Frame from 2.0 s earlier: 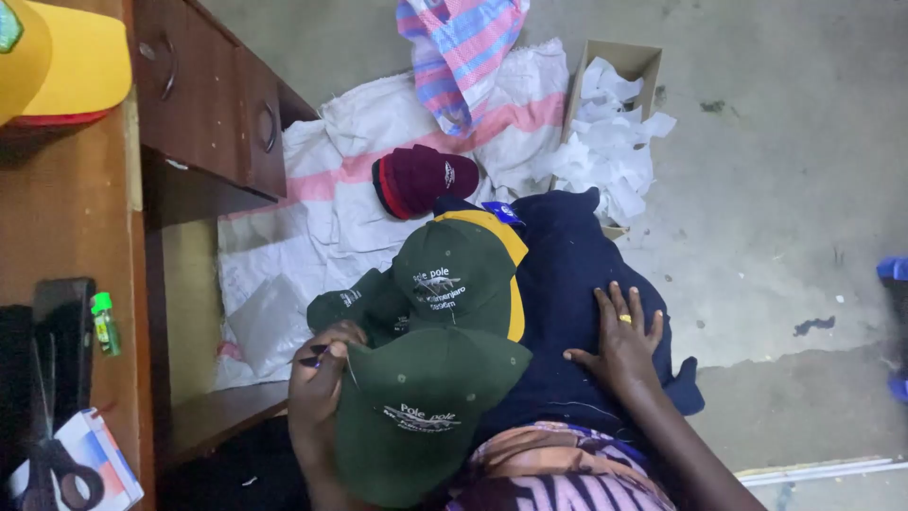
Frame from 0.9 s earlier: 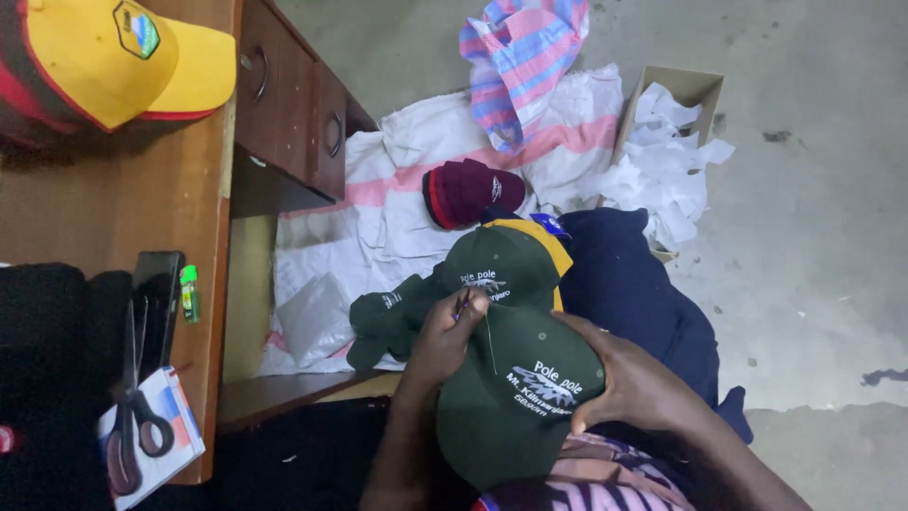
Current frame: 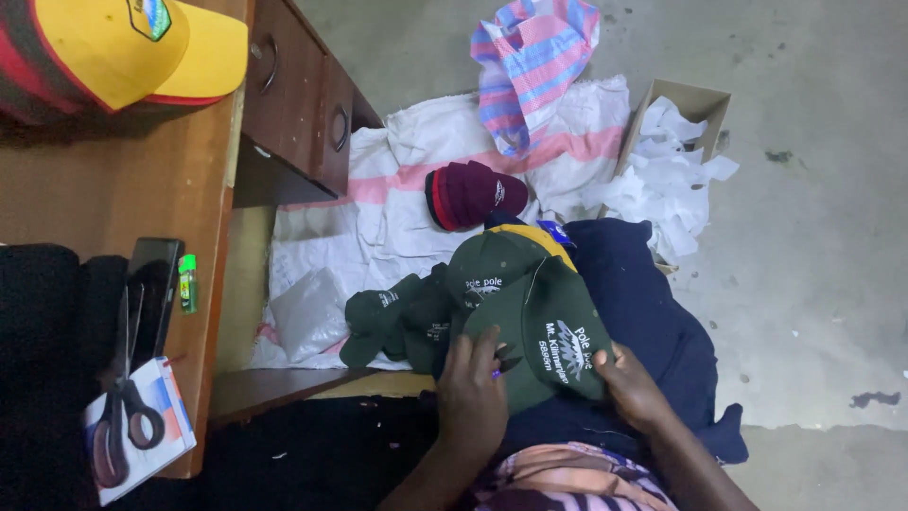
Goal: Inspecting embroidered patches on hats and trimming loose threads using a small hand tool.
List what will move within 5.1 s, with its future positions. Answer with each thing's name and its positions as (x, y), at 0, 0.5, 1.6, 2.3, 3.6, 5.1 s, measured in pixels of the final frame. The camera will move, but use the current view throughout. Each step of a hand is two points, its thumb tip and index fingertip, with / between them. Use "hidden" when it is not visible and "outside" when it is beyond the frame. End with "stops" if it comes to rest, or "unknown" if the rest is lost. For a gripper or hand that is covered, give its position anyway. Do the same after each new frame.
left hand: (491, 371)/(497, 329) (499, 341)/(504, 333) (554, 369)/(536, 337) (554, 377)/(545, 341) (551, 371)/(545, 345) (580, 409)/(582, 377)
right hand: (597, 354)/(573, 351) (571, 333)/(578, 324) (588, 344)/(570, 342) (593, 347)/(571, 348) (599, 353)/(574, 346) (602, 338)/(580, 349)

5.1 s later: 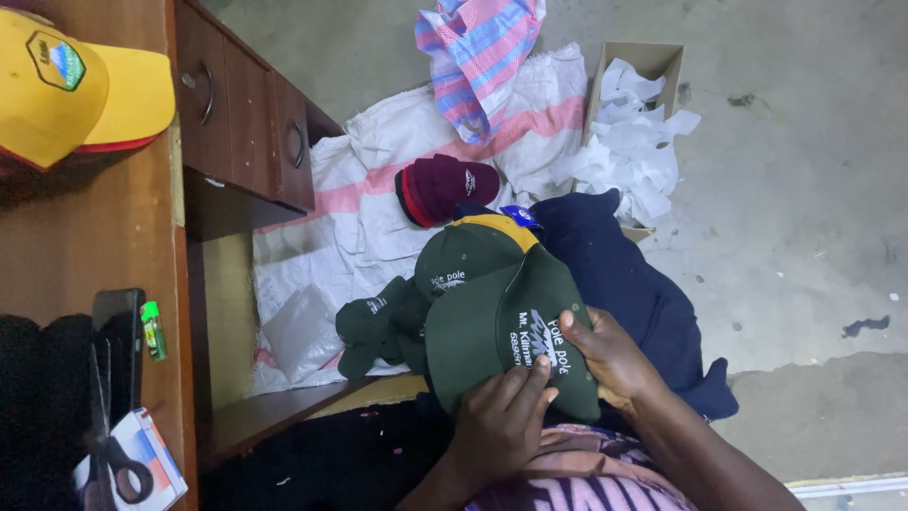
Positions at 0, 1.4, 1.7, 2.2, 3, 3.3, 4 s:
left hand: (548, 393)/(544, 362) (546, 393)/(548, 361) (545, 390)/(550, 363) (553, 390)/(552, 358) (551, 387)/(541, 355) (555, 384)/(541, 352) outside
right hand: (564, 315)/(546, 328) (569, 309)/(545, 329) (568, 310)/(543, 328) (573, 309)/(542, 325) (582, 316)/(545, 326) (577, 328)/(543, 334) (597, 296)/(546, 328)

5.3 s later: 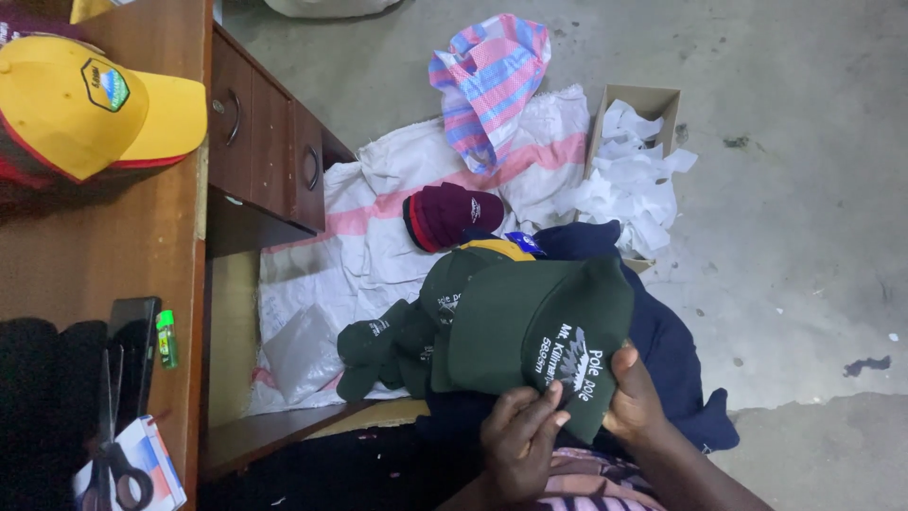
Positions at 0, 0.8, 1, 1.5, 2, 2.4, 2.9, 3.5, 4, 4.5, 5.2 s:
dark green embroidered cap: (546, 338) (611, 327) (588, 316) (561, 321) (553, 298) (566, 289) (557, 289) (557, 291) (552, 293) (543, 295) (541, 295)
purple thread snips: hidden (333, 313) (282, 337) (173, 391) stops
green lighter: (167, 339) (167, 339) (167, 339) (116, 341) (400, 342) (525, 374) (531, 371) (529, 379) (525, 377) stops
left hand: (561, 414)/(557, 389) (325, 328)/(296, 311) (186, 369)/(177, 362) (179, 333)/(162, 332) (419, 364)/(424, 322) (542, 376)/(557, 371) (532, 357)/(543, 388) (531, 354)/(542, 389) (529, 354)/(538, 391) (523, 349)/(536, 386) (521, 351)/(531, 392)
right hand: (633, 356)/(576, 322) (632, 315)/(574, 291) (627, 306)/(574, 280) (664, 317)/(614, 286) (652, 295)/(603, 271) (671, 300)/(618, 289) (617, 321)/(605, 296) (621, 328)/(597, 302) (598, 331)/(616, 306) (618, 346)/(573, 344) (634, 353)/(571, 344)

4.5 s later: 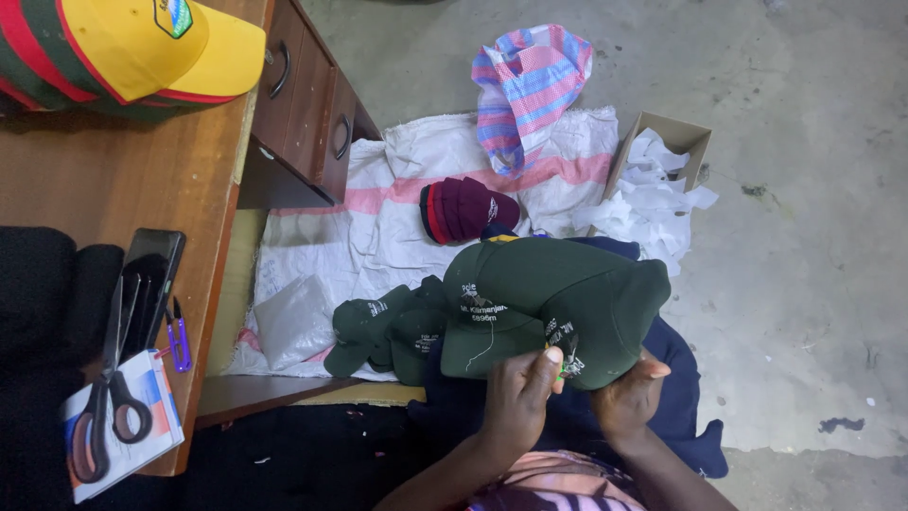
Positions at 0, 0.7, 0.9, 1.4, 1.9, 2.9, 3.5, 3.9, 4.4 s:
dark green embroidered cap: (576, 305) (575, 305) (572, 309) (573, 307) (573, 313) (582, 302) (522, 386) (396, 391) (362, 323)
green lighter: (559, 375) (559, 374) (557, 372) (539, 356) (527, 361) hidden (480, 338) (245, 349) (304, 341)
left hand: (554, 353)/(558, 393) (552, 355)/(552, 398) (551, 353)/(551, 394) (533, 334)/(538, 378) (524, 330)/(527, 374) (564, 381)/(550, 406) (523, 379)/(496, 307) (336, 333)/(329, 327) (322, 339)/(314, 341)
right hand: (649, 366)/(596, 360) (665, 375)/(595, 359) (653, 371)/(596, 365) (631, 366)/(597, 364) (631, 369)/(603, 364) (652, 337)/(639, 319) (622, 348)/(542, 393) (618, 346)/(558, 286) (620, 333)/(544, 324)

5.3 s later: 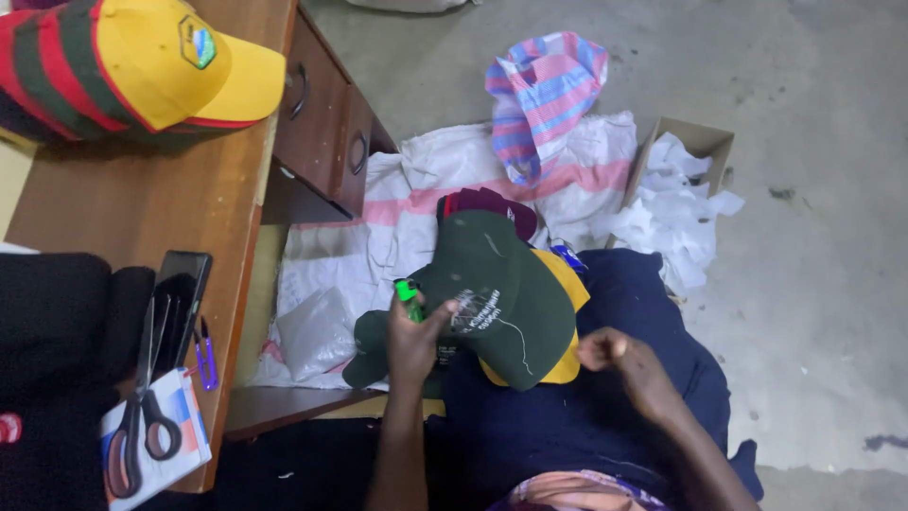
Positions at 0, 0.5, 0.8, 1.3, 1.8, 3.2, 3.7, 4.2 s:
dark green embroidered cap: (417, 305) (432, 291) stops
dark green embroidered cap: (497, 298) (569, 371) (585, 368) (547, 395) (555, 367) (587, 371) (607, 340) (590, 346)
purple thread snips: (206, 358) (206, 358) (206, 358) (206, 358) (219, 367) hidden (475, 366) (608, 475)
green lighter: (410, 299) (492, 336) (311, 323) (210, 302) (220, 310) stops
left hand: (453, 306)/(426, 298) (524, 355)/(489, 347) (315, 342)/(275, 318) (214, 314)/(170, 300) (230, 395)/(220, 384) (520, 376)/(529, 353) (494, 360)/(506, 344) (622, 442)/(606, 393)
right hand: (619, 339)/(582, 353) (676, 396)/(605, 369) (675, 389)/(636, 367) (669, 408)/(619, 380) (702, 447)/(647, 412) (682, 362)/(628, 342) (697, 420)/(627, 361) (693, 402)/(619, 359)

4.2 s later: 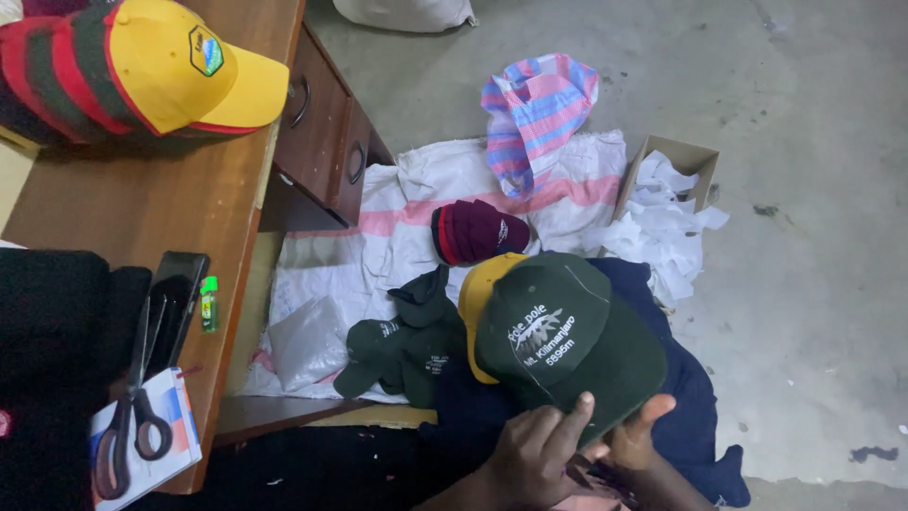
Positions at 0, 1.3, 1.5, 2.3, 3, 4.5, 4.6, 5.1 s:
dark green embroidered cap: (567, 345) (553, 396) (563, 405) (569, 411) (568, 423) (574, 434) (573, 434) (564, 453)
purple thread snips: (585, 474) (465, 366) (473, 357) (478, 363) (474, 365) hidden hidden hidden
left hand: (600, 445)/(585, 397) (463, 374)/(474, 363) (466, 375)/(478, 364) (466, 379)/(468, 368) (464, 379)/(464, 365) (476, 400)/(464, 380) (472, 401)/(460, 379) (480, 365)/(483, 353)
right hand: (673, 413)/(603, 370) (596, 397)/(594, 364) (615, 405)/(607, 374) (627, 410)/(616, 398) (617, 427)/(617, 392) outside/(646, 497) (654, 507)/(631, 477) (614, 439)/(592, 429)

